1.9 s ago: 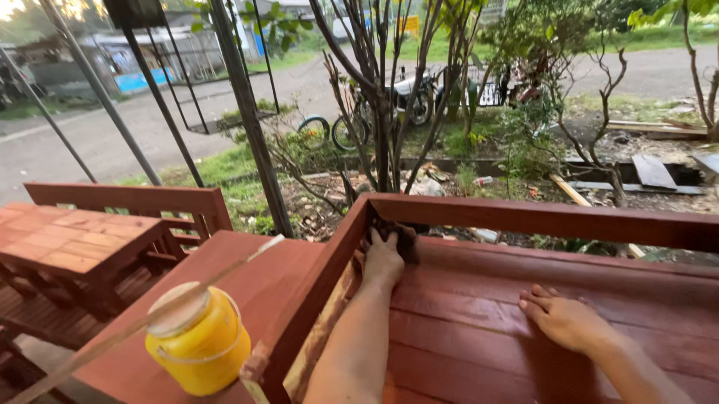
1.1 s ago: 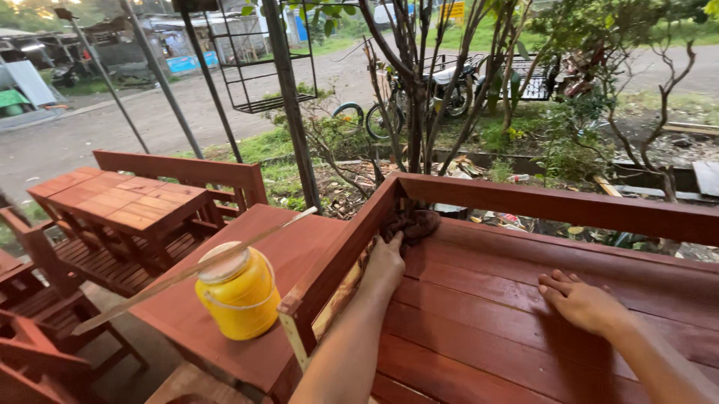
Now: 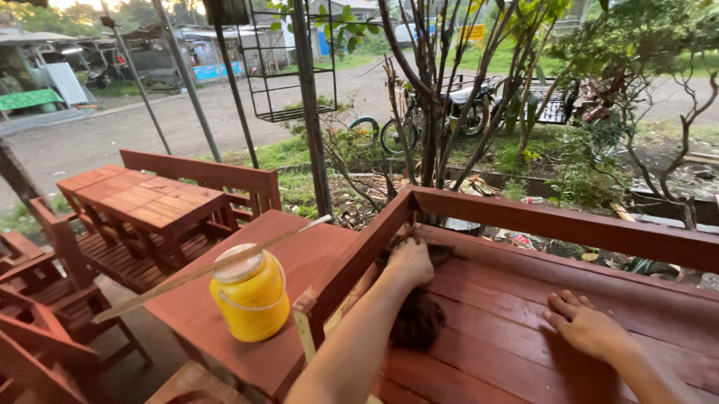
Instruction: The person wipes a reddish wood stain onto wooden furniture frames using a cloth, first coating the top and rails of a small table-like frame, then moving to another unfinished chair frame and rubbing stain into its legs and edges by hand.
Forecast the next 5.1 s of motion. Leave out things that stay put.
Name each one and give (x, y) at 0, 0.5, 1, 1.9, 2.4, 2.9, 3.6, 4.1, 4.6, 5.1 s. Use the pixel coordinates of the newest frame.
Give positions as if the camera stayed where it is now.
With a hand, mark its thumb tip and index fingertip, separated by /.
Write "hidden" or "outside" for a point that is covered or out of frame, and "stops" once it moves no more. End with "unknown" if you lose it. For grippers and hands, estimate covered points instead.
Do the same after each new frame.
dark brown stain-soaked cloth: (420, 305) (425, 302) (421, 321) (403, 336) (434, 301) (454, 327) (498, 311) (460, 334) (459, 324) (444, 313)
left hand: (432, 270)/(418, 236) (436, 265)/(396, 246) (423, 278)/(391, 274) (378, 312)/(356, 301) (475, 306)/(456, 296) (435, 315)/(431, 299) (428, 298)/(430, 277) (396, 243)/(404, 232) (413, 244)/(422, 231) (403, 254)/(410, 238)
right hand: (537, 310)/(546, 286) (541, 313)/(546, 292) (542, 311)/(544, 289) (529, 307)/(537, 279) (513, 291)/(523, 278) (458, 289)/(468, 282) (514, 248)/(525, 262) (388, 334)/(392, 333) (397, 348)/(393, 314) (391, 338)/(390, 337)

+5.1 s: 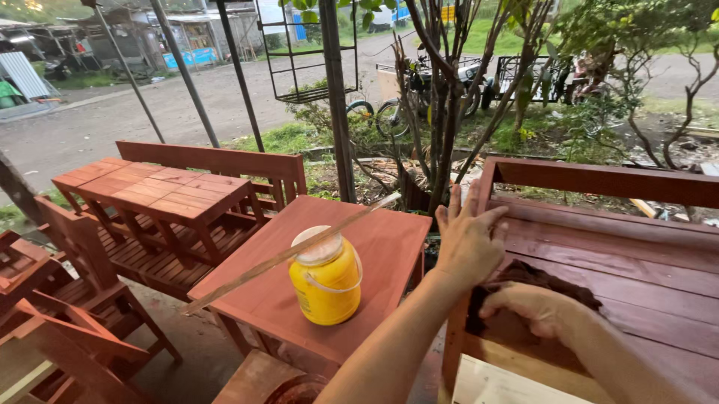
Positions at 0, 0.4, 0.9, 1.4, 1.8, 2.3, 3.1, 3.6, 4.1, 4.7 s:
dark brown stain-soaked cloth: (537, 283) (537, 281) (542, 281) (541, 282) (540, 280) (544, 285) (555, 293) (489, 260) (531, 260) (520, 289)
left hand: (505, 224)/(506, 208) (510, 234)/(510, 219) (511, 235)/(514, 221) (506, 232)/(504, 221) (509, 234)/(510, 220) (511, 231)/(510, 222) (488, 214)/(483, 217) (490, 183)/(480, 184) (483, 167)/(474, 171) (505, 186)/(494, 185)
right hand: (482, 311)/(476, 311) (471, 328)/(453, 315) (482, 321)/(469, 307) (485, 317)/(468, 299) (473, 326)/(454, 308) (485, 328)/(473, 311) (492, 288)/(484, 289) (484, 254)/(484, 259) (515, 200)/(511, 192) (476, 257)/(463, 250)

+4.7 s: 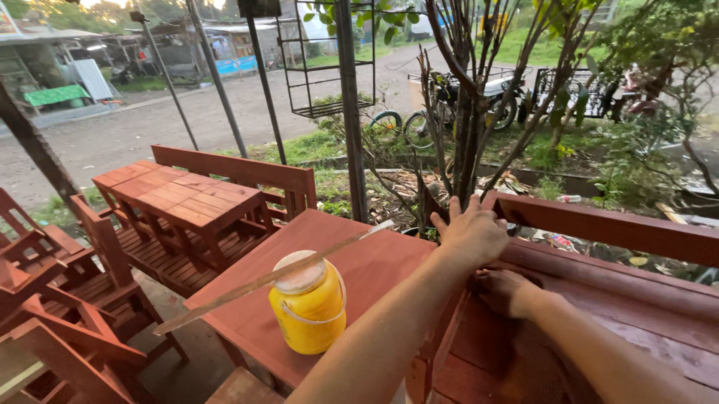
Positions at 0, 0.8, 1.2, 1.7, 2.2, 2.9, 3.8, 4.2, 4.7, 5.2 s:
dark brown stain-soaked cloth: (519, 337) (521, 328) (487, 311) (489, 278) (546, 298) (594, 263) (520, 296) (529, 295) (530, 302) (570, 292)
left hand: (503, 223)/(494, 220) (504, 224)/(493, 209) (496, 224)/(494, 208) (481, 227)/(484, 206) (508, 214)/(495, 204) (514, 214)/(503, 205) (483, 210)/(486, 199) (493, 212)/(499, 202) (494, 203)/(498, 199) (490, 201)/(491, 198)
right hand: (473, 295)/(461, 285) (534, 375)/(517, 352) (485, 296)/(483, 267) (482, 248)/(481, 244) (557, 271)/(571, 270) (654, 149)/(658, 165) (477, 240)/(476, 249) (485, 241)/(479, 245) (503, 235)/(495, 244) (476, 251)/(479, 245)

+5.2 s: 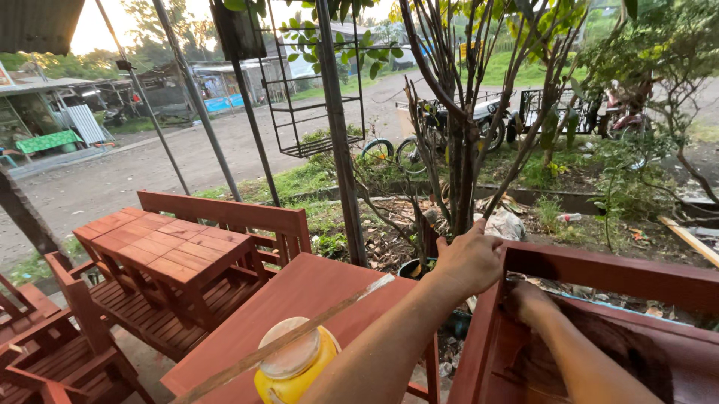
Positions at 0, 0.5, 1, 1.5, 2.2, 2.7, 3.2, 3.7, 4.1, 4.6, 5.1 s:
dark brown stain-soaked cloth: (601, 346) (602, 341) (599, 340) (600, 344) (600, 339) (598, 341) (603, 336) (605, 343) (601, 342) (578, 333) (536, 390)
left hand: (501, 248)/(500, 243) (491, 246)/(494, 240) (495, 244)/(499, 235) (496, 247)/(491, 239) (500, 241)/(500, 234) (498, 244)/(484, 243) (477, 252)/(466, 246) (482, 251)/(475, 241) (498, 248)/(495, 240) (500, 242)/(487, 243) (515, 260)/(508, 256)
right hand: (488, 299)/(491, 291) (503, 272)/(495, 281) (502, 278)/(489, 294) (497, 308)/(504, 290) (494, 304)/(500, 301) (499, 296)/(499, 289) (518, 275)/(522, 274) (514, 250)/(518, 251) (509, 258)/(508, 254) (478, 310)/(472, 297) outside

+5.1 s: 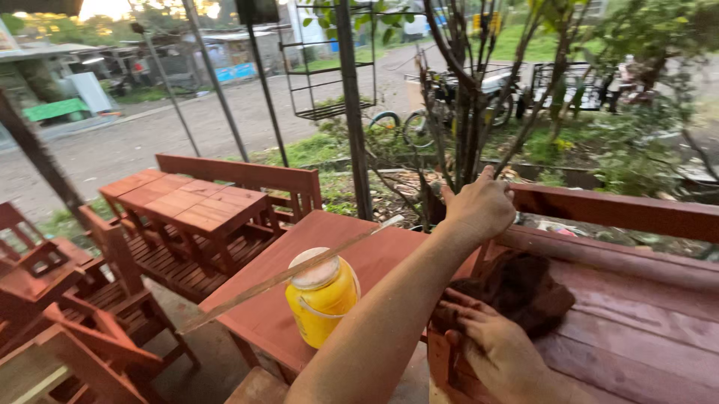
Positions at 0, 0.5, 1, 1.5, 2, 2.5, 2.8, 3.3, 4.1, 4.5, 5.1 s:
dark brown stain-soaked cloth: (517, 294) (517, 291) (519, 282) (520, 295) (515, 298) (510, 281) (532, 289) outside (501, 348) (553, 395) outside
left hand: (508, 196)/(503, 196) (515, 208)/(515, 208) (512, 222)/(512, 217) (518, 220)/(515, 219) (516, 214)/(510, 209) (524, 216)/(518, 205) (548, 231)/(542, 219) (593, 230)/(584, 222) (572, 251)/(573, 234) (625, 279)/(617, 262) outside
right hand: (464, 337)/(440, 324) (469, 338)/(444, 312) (477, 309)/(480, 299) (454, 327)/(445, 314) (546, 267)/(551, 260) (474, 304)/(505, 272) (535, 305)/(552, 295) outside (496, 367)/(479, 329) (480, 367)/(472, 335) outside

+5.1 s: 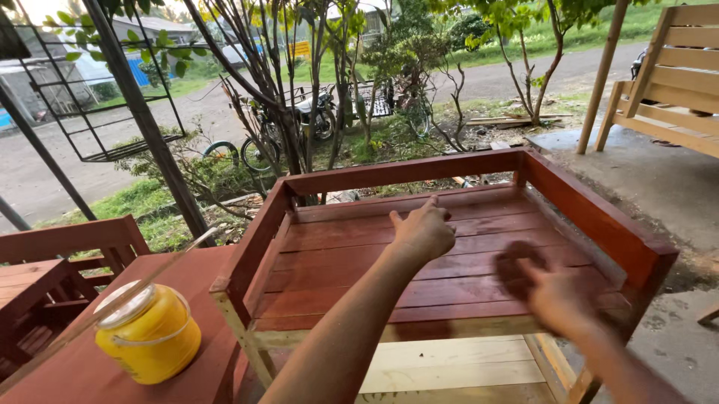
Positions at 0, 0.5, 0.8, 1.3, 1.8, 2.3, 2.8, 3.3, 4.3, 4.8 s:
dark brown stain-soaked cloth: (519, 269) (531, 265) (412, 266) (342, 295) (424, 248) (539, 223) (400, 230) (339, 257) (517, 196) (425, 210)
left hand: (452, 231)/(447, 221) (379, 224)/(375, 217) (350, 212)/(352, 201) (349, 220)/(350, 217) (383, 203)/(382, 195) (398, 196)/(397, 190) (349, 176)/(349, 171) (325, 180)/(323, 175) (378, 177)/(374, 175) (335, 174)/(332, 170)
right hand: (534, 286)/(518, 259) (524, 264)/(517, 254) (400, 268)/(395, 266) (289, 291)/(287, 277) (436, 245)/(422, 241) (537, 215)/(553, 207) (389, 233)/(388, 232) (299, 249)/(291, 240) (523, 184)/(537, 184) (423, 194)/(429, 195)

